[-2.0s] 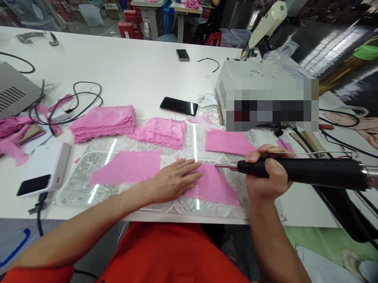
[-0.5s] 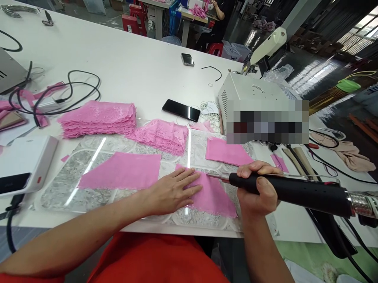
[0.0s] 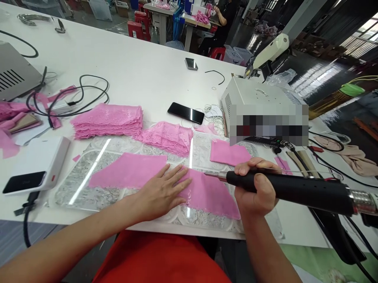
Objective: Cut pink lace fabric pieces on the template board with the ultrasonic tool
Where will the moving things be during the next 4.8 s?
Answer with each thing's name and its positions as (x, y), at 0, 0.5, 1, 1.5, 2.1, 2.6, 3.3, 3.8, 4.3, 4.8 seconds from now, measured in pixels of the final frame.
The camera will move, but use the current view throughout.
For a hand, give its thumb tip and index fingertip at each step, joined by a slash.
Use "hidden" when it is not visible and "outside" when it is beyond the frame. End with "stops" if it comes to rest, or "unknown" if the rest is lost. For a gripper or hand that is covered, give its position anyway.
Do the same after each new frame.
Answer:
black ultrasonic hand tool: (289, 189) (272, 182) (263, 183) (243, 178) (239, 177) (241, 185) (285, 192) (284, 210) (284, 222) (284, 222)
lined pink lace piece: (210, 195) (210, 195) (210, 195) (210, 195) (210, 195) (210, 195) (210, 195) (210, 195) (189, 177) (144, 177)
lined pink lace piece: (131, 171) (131, 171) (131, 171) (131, 171) (131, 171) (131, 171) (131, 171) (131, 171) (131, 171) (136, 177)
left hand: (187, 201)/(192, 181) (185, 199)/(189, 180) (178, 208)/(184, 189) (172, 223)/(181, 204) (172, 222)/(180, 204) (171, 226)/(179, 210) (174, 222)/(181, 217) (244, 221)/(237, 214) (177, 159)/(177, 163) (104, 168)/(109, 168)
right hand: (256, 175)/(259, 169) (242, 172)/(245, 167) (236, 173)/(239, 167) (218, 171)/(221, 165) (215, 173)/(218, 169) (219, 181)/(219, 175) (264, 183)/(265, 173) unknown

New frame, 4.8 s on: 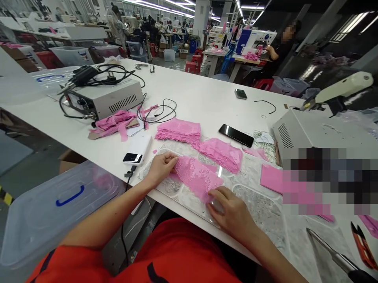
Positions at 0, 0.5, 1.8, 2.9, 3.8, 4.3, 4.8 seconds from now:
lined pink lace piece: (198, 177) (196, 176) (180, 112) hidden hidden hidden hidden
lined pink lace piece: (194, 174) (196, 180) (181, 115) hidden hidden hidden hidden
pink lace piece: hidden hidden hidden (226, 151) (225, 152) (207, 182) (207, 187)
left hand: (180, 159)/(178, 161) (173, 161)/(173, 165) (159, 107)/(161, 111) (212, 149)/(211, 151) (211, 149)/(210, 153) (187, 175)/(187, 179) (185, 174)/(183, 178)
right hand: (212, 202)/(208, 196) (220, 175)/(220, 177) (201, 109)/(201, 110) (245, 161)/(242, 160) (242, 166)/(240, 169) (220, 200)/(215, 204) (220, 205)/(217, 209)

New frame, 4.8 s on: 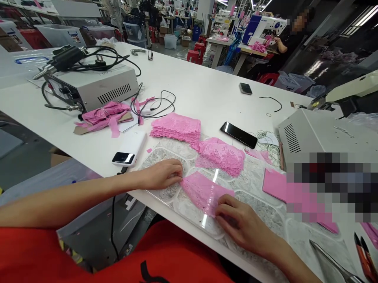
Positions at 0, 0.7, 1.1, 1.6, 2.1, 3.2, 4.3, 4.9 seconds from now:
pink lace piece: hidden hidden (221, 149) (225, 150) (256, 143) (283, 228) (288, 238) (288, 238)
left hand: (182, 178)/(179, 183) (179, 167)/(180, 170) (193, 167)/(192, 171) (197, 167)/(195, 173) (254, 156)/(244, 147) (254, 219)/(261, 221) (202, 208)/(195, 208) (199, 210)/(206, 211)
right hand: (220, 215)/(216, 220) (214, 170)/(209, 168) (209, 154)/(207, 157) (207, 154)/(206, 157) (294, 133)/(287, 138) (319, 271)/(317, 269) (206, 208)/(204, 212) (206, 206)/(201, 207)

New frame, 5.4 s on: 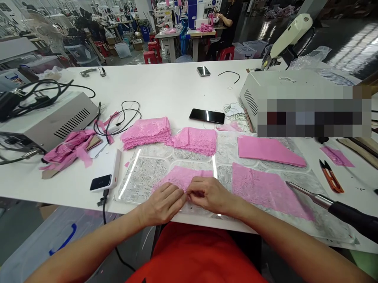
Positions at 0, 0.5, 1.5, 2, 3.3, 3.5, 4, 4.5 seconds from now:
pink lace piece: (184, 178) (185, 177) (184, 178) (180, 181) (188, 187) (193, 187) stops
left hand: (181, 202)/(189, 199) (183, 198)/(187, 197) (183, 199)/(186, 200) (184, 198)/(182, 201) (172, 199)/(184, 188) (171, 200)/(184, 189) (191, 197)/(201, 187) (189, 190)/(202, 181)
right hand: (192, 195)/(188, 199) (192, 193)/(189, 199) (193, 194)/(190, 199) (193, 194)/(192, 198) (211, 187)/(205, 188) (222, 192)/(215, 194) (231, 221)/(221, 223) (237, 215)/(226, 213)

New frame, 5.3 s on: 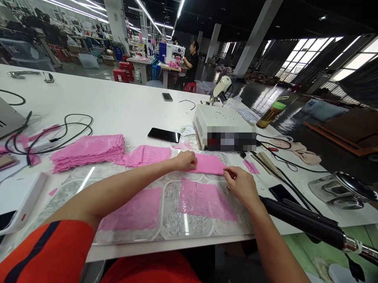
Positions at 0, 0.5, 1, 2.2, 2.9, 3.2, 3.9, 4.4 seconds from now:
plain pink lining piece: (209, 164) (201, 163) (204, 192) (201, 191) (201, 190) (199, 190) (209, 203) (209, 203)
plain pink lining piece: hidden hidden (204, 190) (205, 190) (206, 189) (205, 189) (193, 194) (147, 189)
left hand: (199, 167)/(199, 162) (199, 164)/(196, 164) (192, 193)/(190, 194) (223, 211)/(222, 217) (222, 210)/(217, 212) (223, 208)/(219, 212) (188, 184)/(189, 182) (133, 188)/(126, 186)
right hand: (226, 172)/(222, 172) (205, 168)/(204, 165) (219, 199)/(212, 197) (232, 214)/(227, 204) (239, 219)/(233, 207) (237, 217)/(233, 207) (202, 204)/(205, 198) (161, 200)/(163, 204)

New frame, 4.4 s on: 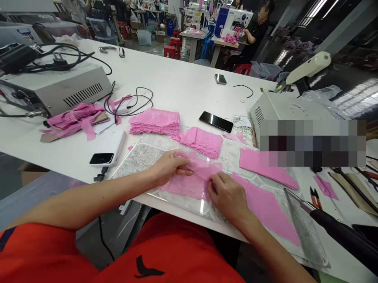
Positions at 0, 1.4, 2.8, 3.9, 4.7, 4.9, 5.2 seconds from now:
plain pink lining piece: (200, 167) (191, 180) stops
left hand: (193, 162)/(187, 159) (170, 192)/(184, 183) (211, 191)/(224, 191) (252, 201)/(266, 194) (249, 195)/(261, 189) (250, 194)/(261, 187) (256, 204)/(270, 201)
right hand: (212, 181)/(212, 185) (215, 189)/(209, 189) (285, 214)/(279, 208) (306, 229)/(302, 229) (305, 223)/(300, 222) (307, 227)/(303, 222) (307, 235)/(303, 227)

